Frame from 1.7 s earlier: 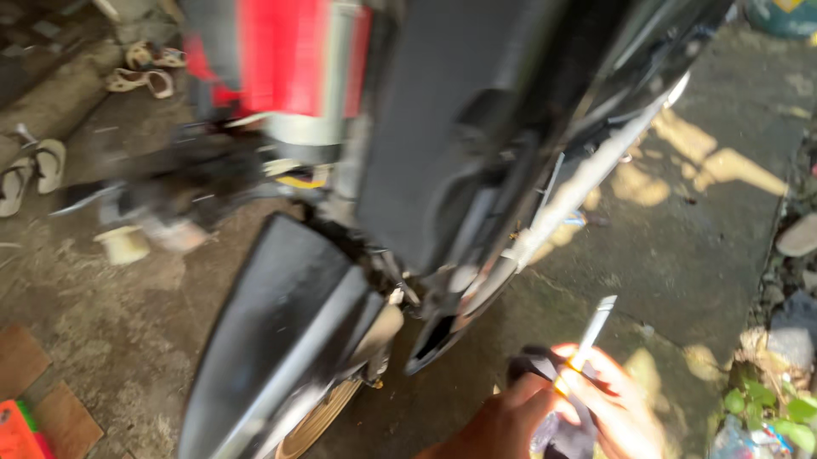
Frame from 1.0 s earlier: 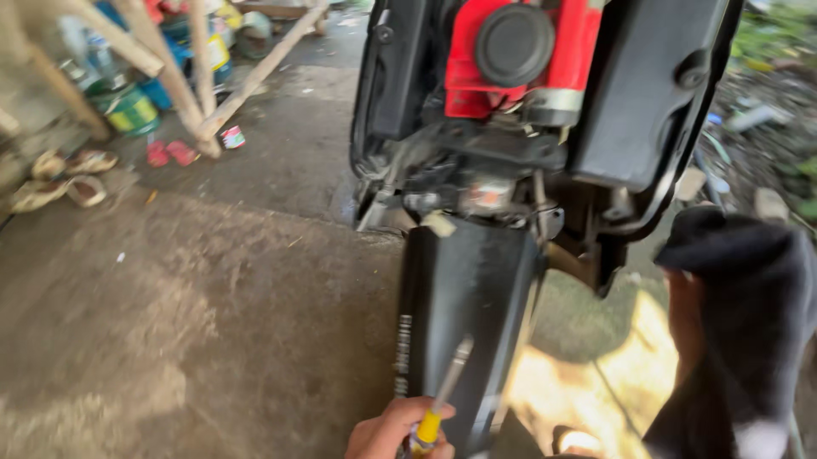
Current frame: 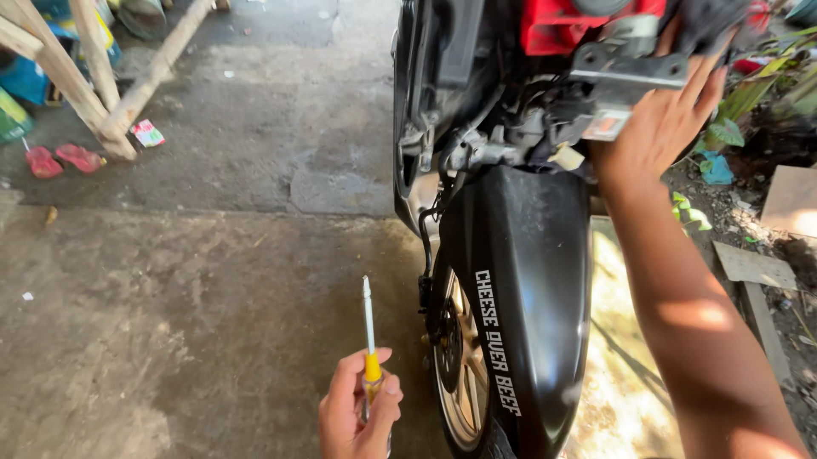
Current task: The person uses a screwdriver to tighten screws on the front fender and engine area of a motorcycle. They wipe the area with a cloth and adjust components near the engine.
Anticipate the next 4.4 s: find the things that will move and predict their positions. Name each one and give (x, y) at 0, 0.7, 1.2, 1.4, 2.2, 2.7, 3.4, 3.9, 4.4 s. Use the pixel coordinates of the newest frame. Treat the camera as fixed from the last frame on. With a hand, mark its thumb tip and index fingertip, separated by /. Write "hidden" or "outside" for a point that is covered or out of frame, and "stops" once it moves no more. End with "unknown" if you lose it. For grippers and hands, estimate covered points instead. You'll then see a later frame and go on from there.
yellow-handled screwdriver: (371, 365) (483, 256) (489, 245) (496, 245) (531, 278) (532, 272) (531, 269) stops
dark gray cloth: (706, 26) (634, 87) (598, 158) (579, 137) (635, 130) (594, 120) (596, 152) (615, 205) (600, 171)
left hand: (392, 384)/(384, 359) (504, 270)/(485, 254) (508, 257)/(495, 244) (514, 253)/(502, 242) (543, 283)/(537, 279) (545, 282)/(541, 275) (545, 272)/(542, 268) (549, 266)/(545, 262) (545, 271)/(541, 268)
right hand: (607, 87)/(674, 33) (631, 136)/(676, 56) (612, 165)/(607, 154) (591, 116)/(572, 118) (719, 135)/(698, 114) (641, 136)/(636, 105) (633, 158)/(631, 137) (636, 172)/(653, 172) (579, 193)/(600, 190)

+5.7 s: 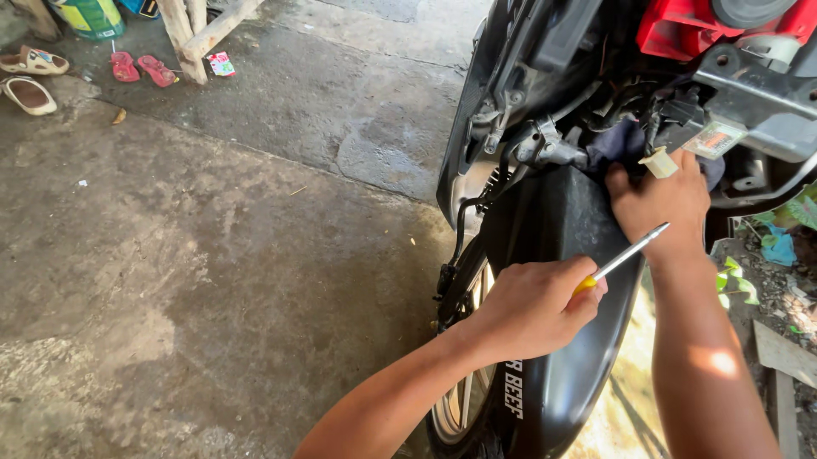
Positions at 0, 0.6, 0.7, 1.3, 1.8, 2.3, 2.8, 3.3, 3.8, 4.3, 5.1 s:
yellow-handled screwdriver: (587, 282) (591, 286) (594, 284) (611, 286) (596, 276) (574, 266) (582, 265) (575, 271) (568, 274) (571, 278) (586, 271)
dark gray cloth: (628, 144) (638, 134) (639, 127) hidden hidden (695, 144) (668, 149) (668, 162) outside (761, 220) outside
left hand: (595, 293)/(591, 285) (601, 298)/(594, 291) (602, 297)/(588, 293) (604, 300)/(597, 295) (605, 287)/(599, 284) (586, 274)/(583, 274) (593, 277)/(591, 275) (589, 275)/(591, 275) (581, 284)/(581, 281) (587, 287)/(584, 283) (604, 280)/(596, 275)
right hand: (620, 166)/(645, 153) (638, 154)/(648, 136) (634, 145)/(649, 128) (623, 152)/(650, 120) (630, 147)/(657, 124) (622, 150)/(639, 131) (679, 175)/(700, 158) (717, 154)/(714, 131) (786, 186)/(794, 171) (786, 227)/(767, 221) outside

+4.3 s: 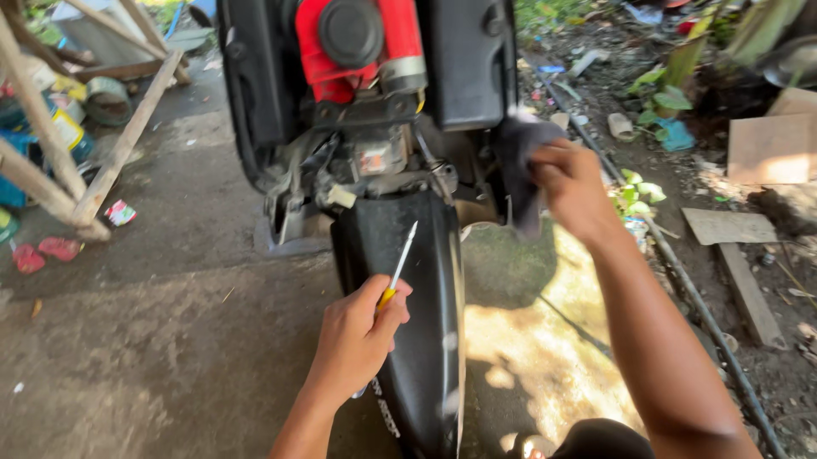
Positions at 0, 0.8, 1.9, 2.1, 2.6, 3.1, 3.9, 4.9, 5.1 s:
yellow-handled screwdriver: (387, 295) (391, 285) (354, 246) (363, 217) (408, 144) hidden hidden hidden hidden
dark gray cloth: (523, 159) (606, 79) hidden hidden (448, 150) (410, 151) (436, 154) (430, 162) (426, 153)
left hand: (400, 297)/(404, 292) (405, 285)/(403, 282) (368, 263)/(343, 213) (378, 244)/(348, 201) (418, 157)/(408, 135) (409, 162)/(404, 143) (424, 156)/(411, 148) (422, 155)/(408, 122) (423, 157)/(414, 139)
right hand: (540, 158)/(529, 158) (577, 71)/(543, 55) (403, 222)/(398, 204) (418, 210)/(413, 194) (458, 160)/(460, 141) (411, 135)/(407, 135) (427, 125)/(422, 124) (420, 126)/(412, 128) (419, 125)/(413, 126)

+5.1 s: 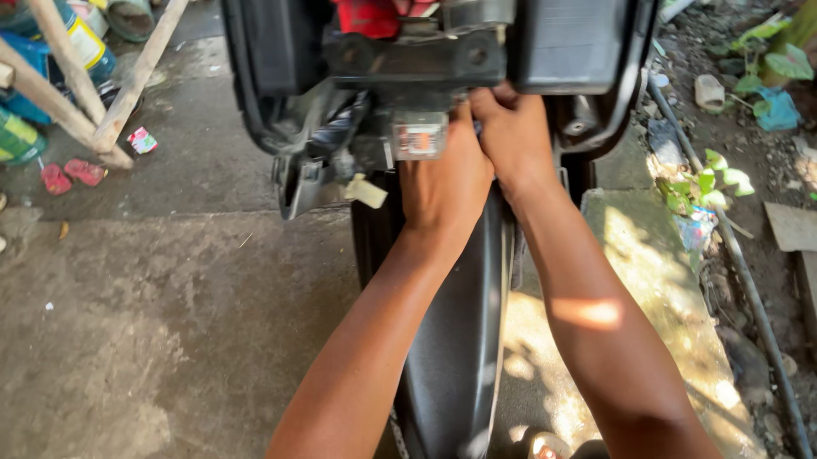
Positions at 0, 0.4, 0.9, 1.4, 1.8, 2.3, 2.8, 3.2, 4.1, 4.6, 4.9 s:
dark gray cloth: (477, 129) hidden hidden hidden hidden hidden hidden hidden hidden (511, 158) (510, 157)
left hand: (473, 136)/(465, 109) (467, 129)/(470, 138) (475, 126)/(462, 136) (479, 127)/(477, 142) (492, 120)/(481, 120) (490, 129)/(486, 133) (473, 128)/(483, 138) (474, 130)/(478, 139) (466, 117)/(475, 122) (455, 125)/(462, 129) (451, 120)/(457, 126)
right hand: (475, 90)/(465, 89) (482, 86)/(489, 77) (471, 76)/(468, 71) (474, 67)/(467, 64) (484, 64)/(473, 65) (495, 66)/(480, 69) (502, 52)/(481, 58) (505, 41)/(481, 49) (507, 55)/(485, 58) stops

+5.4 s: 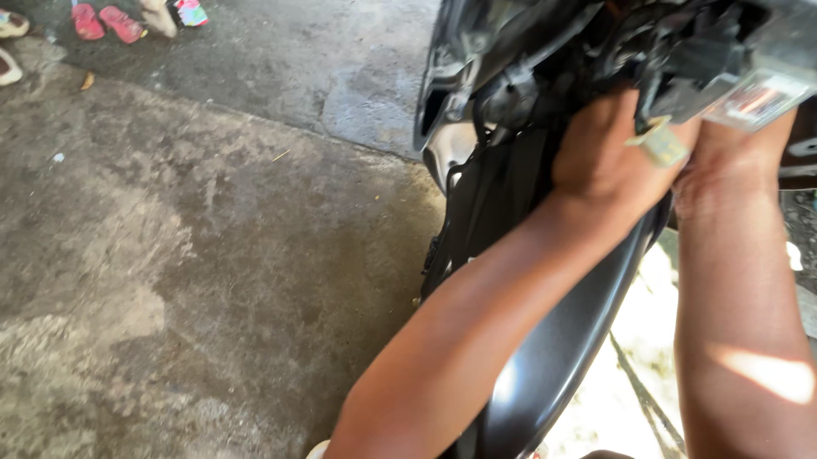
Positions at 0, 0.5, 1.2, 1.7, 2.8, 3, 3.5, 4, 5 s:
dark gray cloth: (683, 158) (682, 159) (677, 157) hidden (676, 164) (678, 163) (681, 161) (683, 160) (690, 208)
left hand: (681, 111)/(668, 112) (690, 108)/(674, 95) (677, 98)/(669, 94) (705, 95)/(685, 104) (678, 102)/(668, 111) (685, 99)/(671, 105) (702, 101)/(682, 115) (713, 63)/(689, 66) (667, 246)/(708, 138)
right hand: (745, 39)/(717, 28) (760, 32)/(732, 21) (772, 36)/(750, 22) (798, 35)/(733, 9) (816, 46)/(747, 19) (813, 49)/(746, 27) (812, 35)/(746, 7) (751, 14)/outside (760, 170)/(707, 177)

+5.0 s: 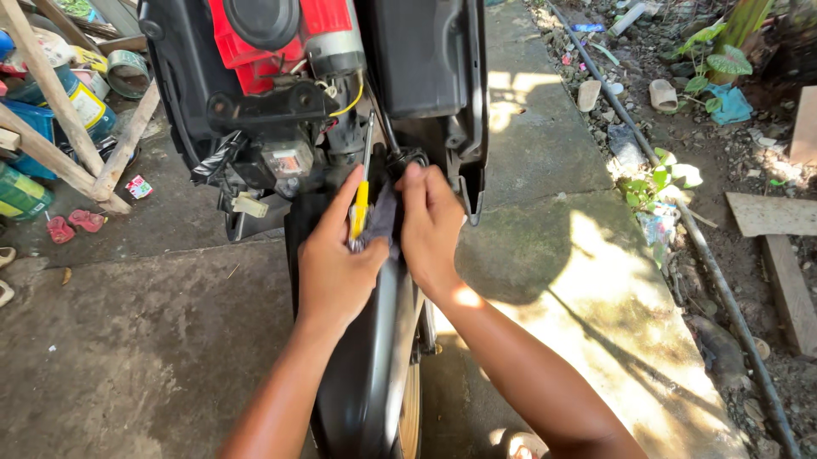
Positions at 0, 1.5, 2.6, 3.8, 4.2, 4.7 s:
yellow-handled screwdriver: (361, 198) (414, 214) (494, 198) (476, 176) (475, 179) (528, 225)
dark gray cloth: (387, 210) (458, 232) (520, 184) (515, 176) (512, 189) (533, 204)
left hand: (383, 240)/(356, 170) (440, 251)/(414, 201) (490, 180)/(484, 177) (521, 167)/(476, 165) (526, 183)/(474, 177) (522, 201)/(506, 197)
right hand: (411, 170)/(401, 184) (501, 59)/outside (508, 48)/outside (512, 9)/(494, 10) outside outside

